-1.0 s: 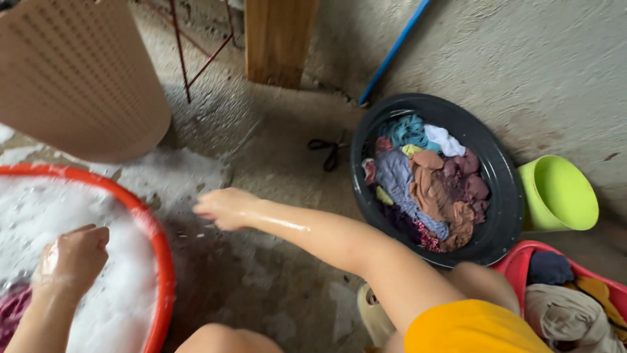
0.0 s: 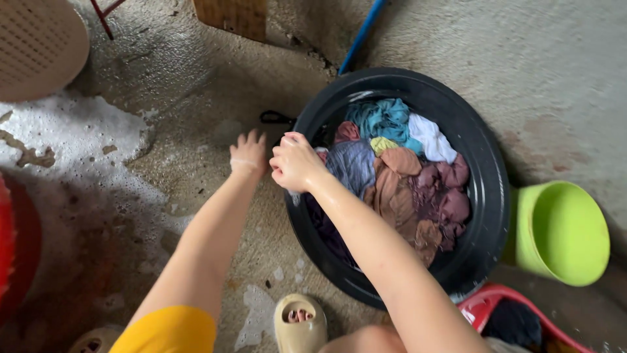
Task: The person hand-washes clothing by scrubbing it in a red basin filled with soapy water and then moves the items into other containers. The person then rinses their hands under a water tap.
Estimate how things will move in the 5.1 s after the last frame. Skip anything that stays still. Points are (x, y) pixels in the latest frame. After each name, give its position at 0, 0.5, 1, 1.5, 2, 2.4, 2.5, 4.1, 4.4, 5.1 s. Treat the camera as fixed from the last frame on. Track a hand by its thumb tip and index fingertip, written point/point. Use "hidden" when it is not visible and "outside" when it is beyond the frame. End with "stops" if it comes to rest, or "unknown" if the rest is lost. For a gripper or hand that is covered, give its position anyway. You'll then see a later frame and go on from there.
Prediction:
black-handled scissors: (280, 119) (291, 124) (280, 122) outside outside outside outside outside stops
left hand: (265, 159)/(263, 133) (277, 136)/(276, 127) (277, 134)/(273, 129) outside outside outside outside (300, 70)/(296, 70) (320, 43)/(321, 45) outside
right hand: (276, 172)/(280, 173) (283, 165)/(287, 166) (278, 171)/(281, 171) (264, 148)/(267, 151) (261, 154)/(264, 157) (259, 152)/(261, 154) (259, 152)/(261, 154) outside outside (353, 20)/(343, 15)

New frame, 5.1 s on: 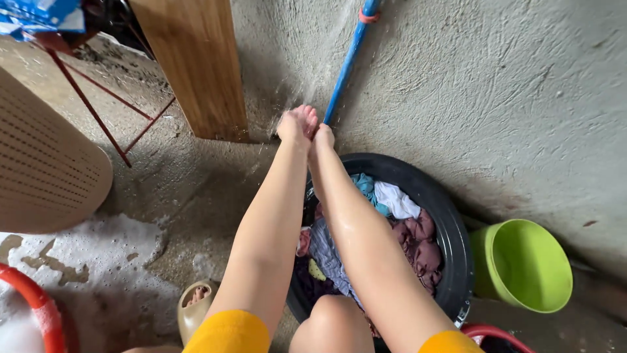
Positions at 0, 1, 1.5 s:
left hand: (291, 113)/(304, 106) (297, 118)/(299, 122) (306, 117)/(314, 114)
right hand: (320, 120)/(312, 118) (299, 126)/(293, 124) (319, 123)/(311, 117)

